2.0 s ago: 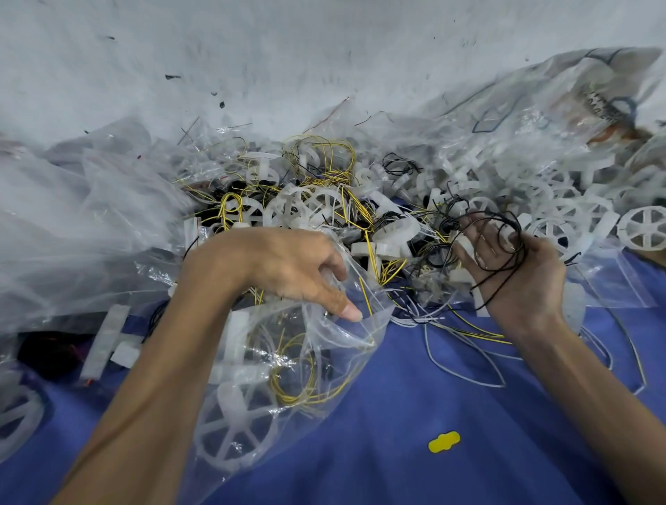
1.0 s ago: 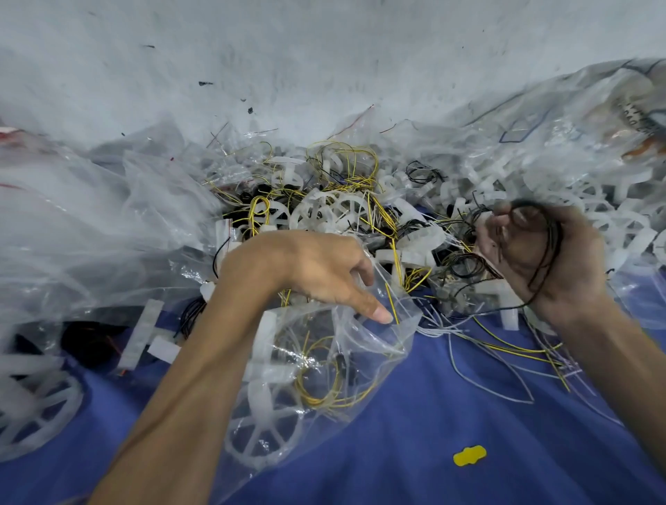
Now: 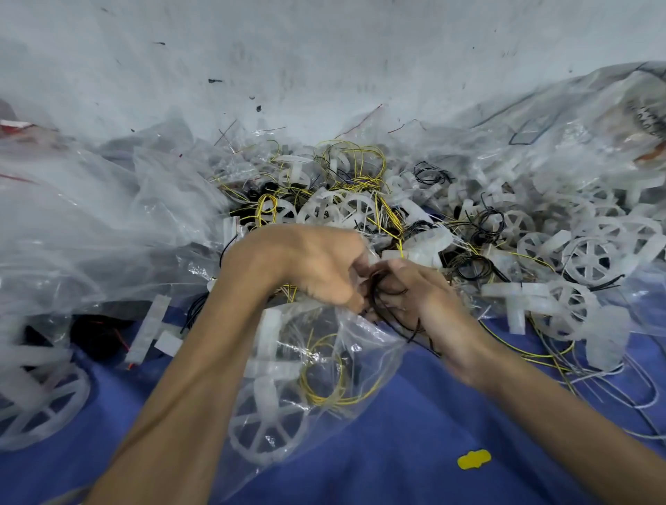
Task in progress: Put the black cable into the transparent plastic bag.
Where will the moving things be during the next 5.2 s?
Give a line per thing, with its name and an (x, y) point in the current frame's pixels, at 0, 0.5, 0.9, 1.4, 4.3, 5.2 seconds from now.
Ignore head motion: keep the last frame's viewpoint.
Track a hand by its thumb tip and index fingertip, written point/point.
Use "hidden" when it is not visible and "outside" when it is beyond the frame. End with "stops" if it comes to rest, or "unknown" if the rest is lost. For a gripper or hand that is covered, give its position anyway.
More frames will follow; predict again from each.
black cable: (390, 302) (352, 360) (348, 351) (359, 360) hidden hidden
transparent bag with wheels and cables: (312, 375) (319, 375) (316, 372) (322, 374) (304, 383) (369, 335)
left hand: (369, 302)/(378, 292) (392, 290)/(431, 271) (370, 262)/(415, 249) (387, 275)/(431, 273) (347, 327)/(367, 323) (307, 290)/(321, 265)
right hand: (384, 262)/(360, 282) (409, 340)/(399, 342) (405, 318)/(370, 296) (367, 345)/(385, 349) (358, 389)/(334, 371) (429, 247)/(417, 264)

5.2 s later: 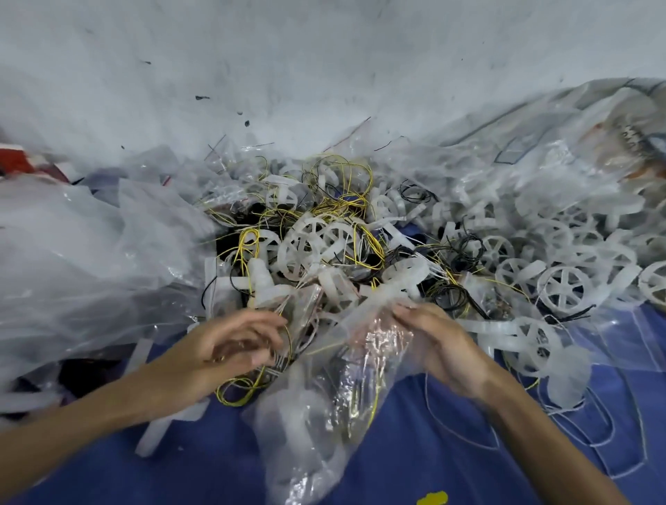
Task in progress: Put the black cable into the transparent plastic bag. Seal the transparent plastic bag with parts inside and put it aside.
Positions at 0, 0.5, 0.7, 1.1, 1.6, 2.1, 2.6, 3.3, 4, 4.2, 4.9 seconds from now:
black cable: hidden hidden hidden (328, 404) (337, 414) (326, 394) (336, 385) (311, 370) (291, 353) (291, 353) hidden
transparent bag with wheels and cables: (328, 401) (305, 385) (303, 379) (298, 392) (310, 403) (327, 409) (331, 409) (302, 359) (299, 343) (296, 343) (311, 365)
left hand: (272, 355)/(290, 323) (304, 496)/(273, 362) (265, 439)/(263, 366) (242, 388)/(260, 364) (277, 408)/(271, 357) outside/(267, 501) (292, 470)/(266, 363) (293, 252)/(291, 233) (263, 223)/(251, 276) (253, 253)/(249, 281) (290, 307)/(291, 312)
right hand: (388, 310)/(375, 330) (345, 278)/(312, 296) (330, 385)/(334, 334) (361, 327)/(349, 334) (374, 346)/(363, 358) (411, 370)/(391, 400) (390, 385)/(362, 375) (333, 278)/(359, 283) (438, 280)/(446, 272) (431, 296)/(439, 289) (417, 334)/(426, 319)

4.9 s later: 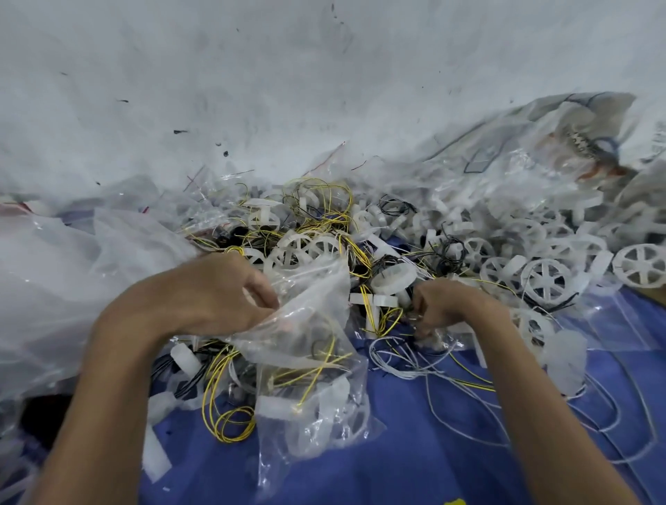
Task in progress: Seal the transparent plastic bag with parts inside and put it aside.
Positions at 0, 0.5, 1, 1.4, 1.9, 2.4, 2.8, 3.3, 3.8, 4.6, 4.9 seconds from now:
black cable: hidden hidden hidden hidden hidden hidden hidden hidden (315, 392) (322, 408) (328, 409)
transparent bag with wheels and cables: (307, 370) (312, 366) (323, 376) (319, 376) (310, 385) (306, 386) (303, 379) (304, 377) (323, 366) (315, 372) (326, 375)
small zip bag of metal hardware: (442, 333) (431, 244) (404, 264) (393, 266) (378, 328) (373, 295) (315, 229) (294, 218) (329, 310) (319, 337) (331, 340)
left hand: (280, 311)/(282, 314) (316, 296)/(309, 299) (326, 315)/(329, 275) (344, 336)/(325, 266) (318, 311)/(331, 265) (339, 336)/(308, 278) (330, 252)/(344, 261) (323, 274)/(283, 288) (313, 299)/(305, 274) (256, 257)/(273, 277) (303, 292)/(280, 312)
right hand: (412, 338)/(419, 323) (417, 230)/(439, 241) (389, 233)/(389, 212) (363, 204)/(351, 211) (319, 290)/(327, 287) (346, 238)/(331, 205) (337, 283)/(319, 268) (300, 261)/(326, 270) (355, 290)/(359, 318) (375, 335)/(379, 305) (369, 295)/(385, 300)

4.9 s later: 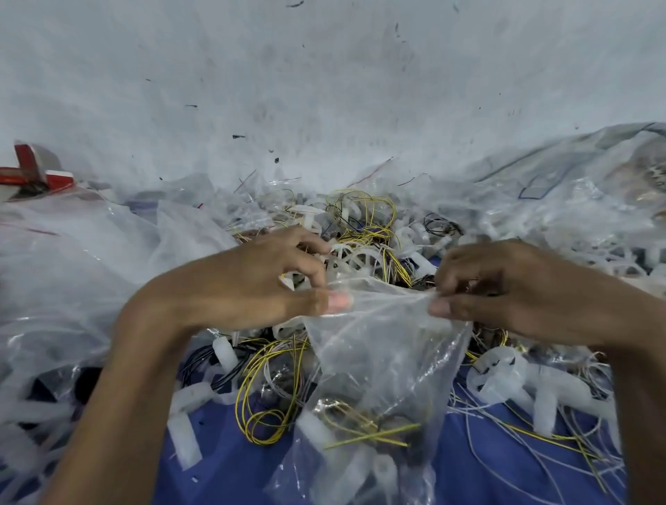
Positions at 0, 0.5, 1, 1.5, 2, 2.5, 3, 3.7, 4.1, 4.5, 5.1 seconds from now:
black cable: (375, 427) (381, 427) (369, 388) hidden hidden hidden hidden hidden hidden hidden hidden
transparent bag with wheels and cables: (375, 390) (375, 374) (364, 359) (360, 358) (358, 356) (360, 363) stops
small zip bag of metal hardware: (380, 354) (375, 348) (358, 333) (354, 327) (353, 331) stops
left hand: (360, 301)/(330, 317) (370, 265)/(349, 276) (306, 262)/(300, 257) (298, 261)/(290, 236) (287, 265)/(279, 240) (316, 267)/(310, 249) (316, 262)/(313, 244) (338, 272)/(333, 259) (341, 273)/(340, 269) (329, 266)/(324, 269) (350, 271)/(346, 271)
right hand: (430, 312)/(441, 320) (424, 354)/(434, 304) (449, 280)/(452, 271) (440, 265)/(440, 274) (437, 260)/(440, 267) (429, 275)/(423, 280) (426, 272)/(429, 277) (403, 283)/(403, 282) (403, 284)/(406, 281) (421, 272)/(428, 278) (398, 278)/(399, 277)

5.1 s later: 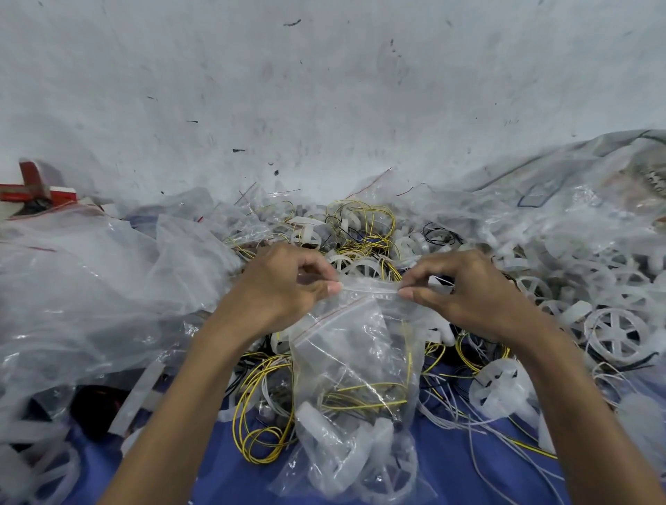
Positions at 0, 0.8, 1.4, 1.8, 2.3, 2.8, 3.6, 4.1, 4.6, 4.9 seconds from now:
transparent bag with wheels and cables: (357, 383) (357, 386) (359, 388) (373, 389) (370, 390) (361, 387) (352, 378) (386, 355) (516, 280) (576, 267)
small zip bag of metal hardware: (352, 349) (354, 351) (358, 355) (369, 348) (364, 349) (352, 347) (342, 339) (382, 321) (501, 245) hidden
left hand: (347, 284)/(342, 285) (352, 287)/(354, 288) (363, 288)/(370, 289) (372, 281)/(375, 280) (362, 282)/(366, 281) (333, 284)/(339, 281) (300, 288)/(295, 290) (376, 255)/(361, 273) (345, 244)/(338, 244) (294, 291)/(290, 284)
right hand: (395, 291)/(396, 290) (384, 292)/(394, 295) (373, 292)/(381, 293) (382, 280)/(382, 288) (370, 278)/(371, 285) (383, 285)/(386, 287) (397, 284)/(396, 292) (430, 247)/(410, 240) (519, 246)/(514, 279) (569, 258)/(637, 245)

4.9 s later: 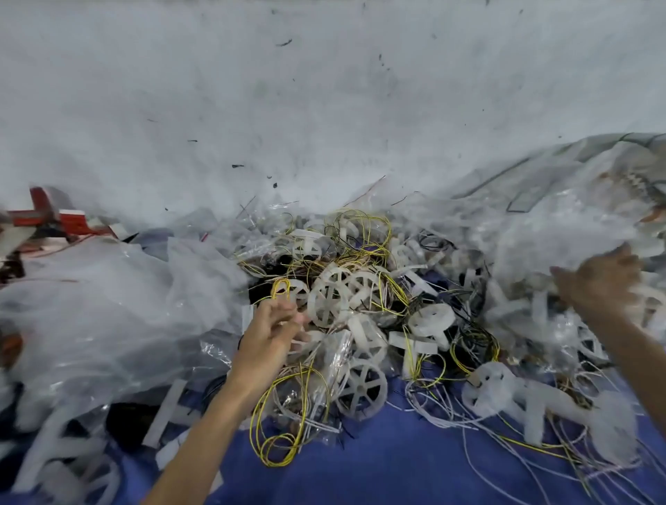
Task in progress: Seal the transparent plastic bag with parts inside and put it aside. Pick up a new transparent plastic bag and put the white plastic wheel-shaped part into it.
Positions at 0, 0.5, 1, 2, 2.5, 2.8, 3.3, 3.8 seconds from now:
transparent bag with wheels and cables: (557, 276) (548, 279) (535, 300) stops
empty transparent bag with red zip line: (206, 283) (203, 281) (186, 251) (362, 385) (285, 392) (266, 431) (250, 443) (297, 416)
white plastic wheel-shaped part: (360, 388) (360, 388) (360, 388) (360, 388) (360, 388) (360, 388) (374, 382) (397, 361)
left hand: (300, 313)/(296, 306) (233, 279)/(216, 265) (206, 242)/(213, 236) (379, 342)/(351, 347) (328, 310)/(287, 338) (309, 360)/(289, 364) (301, 372)/(321, 395) (351, 357)/(326, 350)
right hand: (551, 266)/(612, 254) (501, 289)/(512, 284) (390, 262)/(379, 269) (351, 341)/(358, 333) (340, 348)/(333, 353) (358, 354)/(380, 352) (386, 366)/(375, 346) (389, 344)/(387, 334)

